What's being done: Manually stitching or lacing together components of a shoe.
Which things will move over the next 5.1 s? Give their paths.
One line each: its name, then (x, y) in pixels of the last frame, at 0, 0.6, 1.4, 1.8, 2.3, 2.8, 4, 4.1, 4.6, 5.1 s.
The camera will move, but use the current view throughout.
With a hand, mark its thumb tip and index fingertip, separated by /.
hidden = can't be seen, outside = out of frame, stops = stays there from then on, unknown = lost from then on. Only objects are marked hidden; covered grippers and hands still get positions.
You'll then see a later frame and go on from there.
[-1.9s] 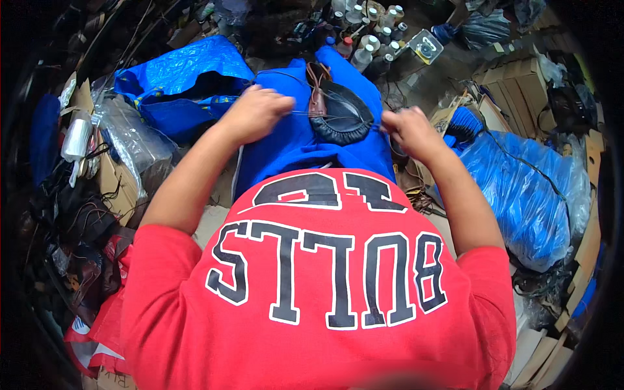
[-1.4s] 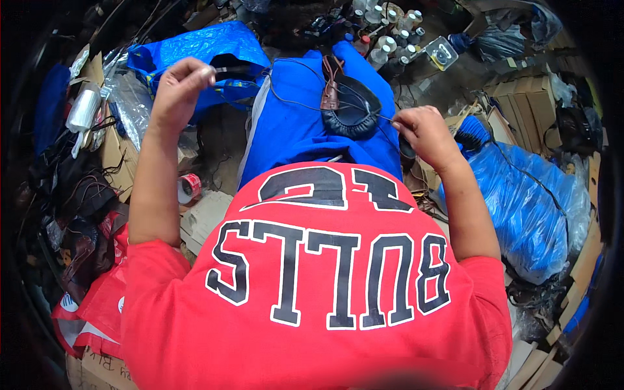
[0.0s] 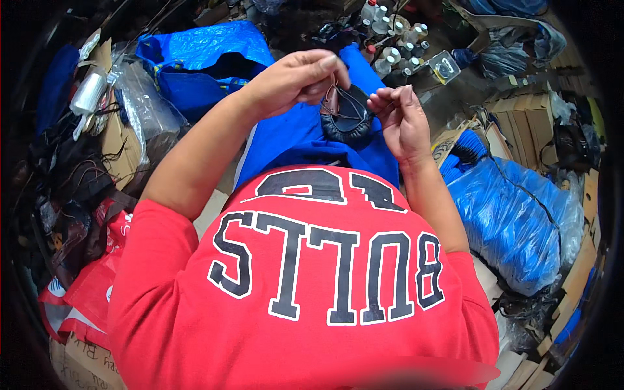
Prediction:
black and brown leather shoe upper: (345, 110) (345, 110) (345, 110) (345, 110) (350, 112) (352, 113) (347, 106) (347, 106) (347, 106) (357, 104)
dark stitching thread: (347, 111) (343, 105) (359, 112) (358, 112) (380, 120) hidden (381, 114) (396, 111) (378, 117) (294, 98)
metal sewing needle: hidden hidden hidden hidden (378, 115) (375, 121) hidden hidden hidden (377, 128)
left hand: (335, 66)/(343, 87) (201, 69)/(197, 64) (323, 103)/(317, 100) (312, 79)/(316, 69) (366, 113)/(368, 107) (364, 117)/(371, 115) (300, 52)/(312, 61) (311, 39)/(331, 60) (265, 70)/(271, 60) (350, 146)/(349, 129)
right hand: (409, 90)/(395, 96) (424, 144)/(421, 138) (389, 119)/(391, 126) (419, 123)/(412, 108) (390, 117)/(388, 111) (383, 132)/(380, 124) (428, 100)/(414, 100) (433, 100)/(419, 102) (424, 149)/(419, 143) (381, 128)/(398, 136)

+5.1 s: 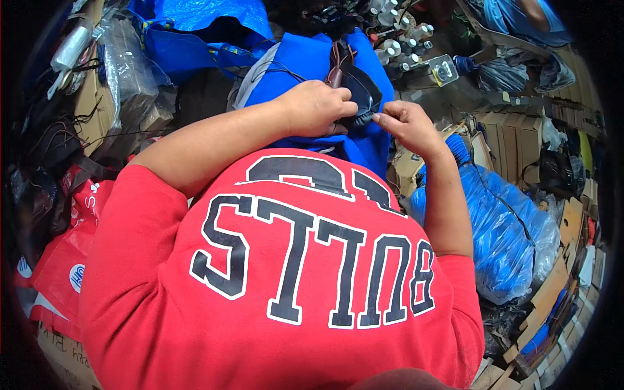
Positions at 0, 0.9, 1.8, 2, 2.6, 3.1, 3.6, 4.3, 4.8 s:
black and brown leather shoe upper: (355, 89) (353, 96) (351, 98) (350, 100) (347, 100) (350, 92) (350, 92) (354, 96) (354, 96)
dark stitching thread: (288, 72) (278, 57) (276, 57) (274, 56) (275, 55) (353, 79) (364, 80) stops
left hand: (340, 131)/(342, 113) (355, 101)/(371, 95) (360, 106)/(369, 100) (360, 106)/(368, 102) (358, 106)/(367, 102) (203, 12)/(222, 3) (335, 94)/(345, 92) (343, 102)/(354, 101) (342, 104)/(353, 103)
right hand: (376, 117)/(391, 128) (389, 124)/(385, 111) (389, 122)/(380, 113) (388, 121)/(378, 114) (374, 119)/(370, 111) (376, 130)/(373, 116) (374, 134)/(371, 119) (380, 125)/(371, 116) (379, 126)/(371, 116)

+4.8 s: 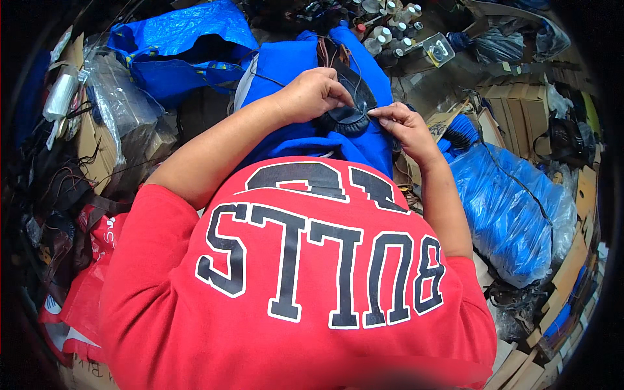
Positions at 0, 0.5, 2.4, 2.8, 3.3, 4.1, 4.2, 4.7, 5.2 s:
dark stitching thread: (358, 78) (358, 77) (357, 78) (383, 116) (369, 93) (367, 103) (368, 103) (312, 76) (324, 99)
metal sewing needle: (368, 114) (367, 113) (383, 110) (400, 113) hidden hidden hidden hidden hidden
left hand: (338, 105)/(349, 103) (339, 117)/(347, 112) (342, 103)/(343, 99) (350, 110)/(353, 107) (348, 108)/(349, 106) (306, 97)/(306, 94) (303, 100)/(304, 97) (226, 80)/(227, 80) (264, 86)/(260, 92)
right hand: (380, 122)/(370, 113) (379, 126)/(369, 115) (384, 119)/(385, 120) (409, 109)/(411, 112) (381, 115)/(381, 113) (465, 72)/(454, 67) (383, 78)/(375, 74) (359, 108)/(359, 103) (405, 125)/(392, 115)

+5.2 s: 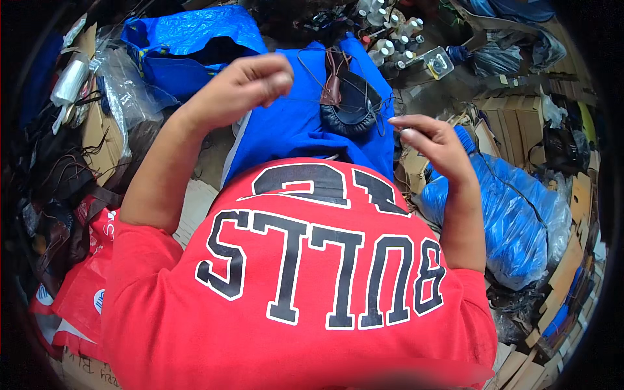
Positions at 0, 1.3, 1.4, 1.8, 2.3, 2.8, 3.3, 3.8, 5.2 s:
black and brown leather shoe upper: (349, 97) (351, 102) (352, 101) (353, 105) (353, 105) (353, 105) (353, 105) (350, 109) (347, 114)
dark stitching thread: (336, 103) (357, 102) (358, 102) (365, 112) (348, 115) (358, 119) (382, 132) (380, 126) (366, 109)
left hand: (284, 86)/(277, 92) (329, 104)/(340, 98) (333, 107)/(349, 96) (352, 102)/(383, 66) (266, 103)/(269, 86) (305, 104)/(290, 101) (345, 104)/(356, 94) (360, 115)/(359, 113) (353, 121)/(362, 117)
right hand: (409, 131)/(397, 122) (375, 125)/(374, 130) (372, 128)/(373, 133) (382, 128)/(393, 140) (476, 161)/(482, 177) (466, 164)/(471, 180) (432, 136)/(429, 123) (382, 123)/(380, 114) (370, 134)/(369, 131)

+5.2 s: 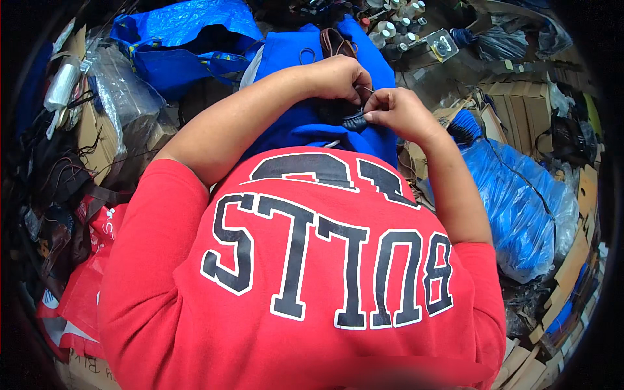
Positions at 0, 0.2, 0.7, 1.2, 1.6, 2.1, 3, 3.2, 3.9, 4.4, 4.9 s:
black and brown leather shoe upper: (346, 97) (351, 95) (347, 84) stops
dark stitching thread: (367, 92) (364, 95) (374, 92) (382, 90) (375, 102) (381, 104) (386, 107) (385, 105) (383, 99) stops
left hand: (353, 104)/(362, 100) (352, 96)/(359, 79) (307, 85)/(294, 78) (337, 41)/(336, 67) (341, 55)/(324, 73) (344, 66)/(334, 83) (346, 65)/(336, 83) (343, 64)/(334, 83) (307, 58)/(314, 79) (306, 77)/(308, 81) (328, 117)/(330, 103)
right hand: (371, 117)/(370, 115) (380, 108)/(379, 109) (383, 112)/(389, 110) (432, 80)/(420, 90) (417, 132)/(412, 122) (552, 342)/(550, 351) (553, 346)/(527, 355) (530, 350)/(523, 337) (542, 328)/(528, 319) (519, 299)/(520, 303) (478, 163)/(465, 161)

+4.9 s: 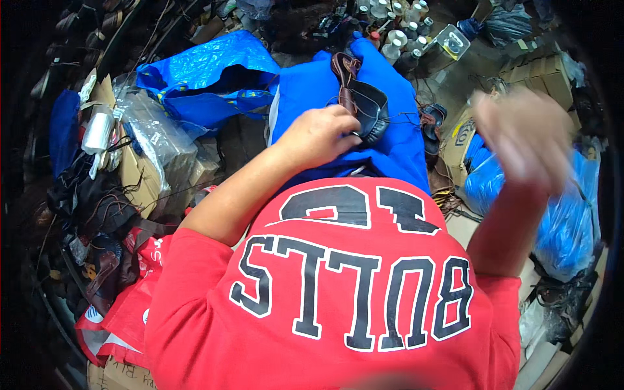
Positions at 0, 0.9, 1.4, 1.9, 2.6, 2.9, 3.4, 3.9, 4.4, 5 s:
black and brown leather shoe upper: (365, 105) (371, 103) (371, 104) (372, 107) (376, 115) (379, 117) (377, 119) (371, 116) (373, 116) (375, 113)
dark stitching thread: (402, 119) (402, 119) (398, 130) (406, 143) (408, 148) (410, 152) (409, 161) (403, 159) (411, 146) (413, 140)
metal sewing needle: hidden hidden (405, 139) (420, 131) (405, 134) (406, 137) (402, 139) (396, 138) (403, 131) (406, 126)
metal sewing needle: hidden hidden hidden (369, 112) (390, 125) (391, 128) (391, 132) (386, 130) (392, 126) (395, 121)
left hand: (353, 141)/(353, 127) (364, 144)/(370, 133) (364, 149)/(369, 138) (366, 123)/(379, 113) (381, 125)/(390, 120) (381, 128)/(391, 121) (380, 130)/(391, 124) (375, 129)/(385, 122) (384, 126)/(392, 120) (385, 122)/(392, 115)
right hand: (493, 168)/(482, 168) (395, 120)/(410, 119) (410, 144)/(428, 148) (441, 147)/(433, 134) (422, 139)/(419, 134) (423, 143)/(420, 138) (416, 148)/(413, 141) (409, 146)/(407, 138) (414, 135)/(408, 131) (415, 127)/(410, 126)

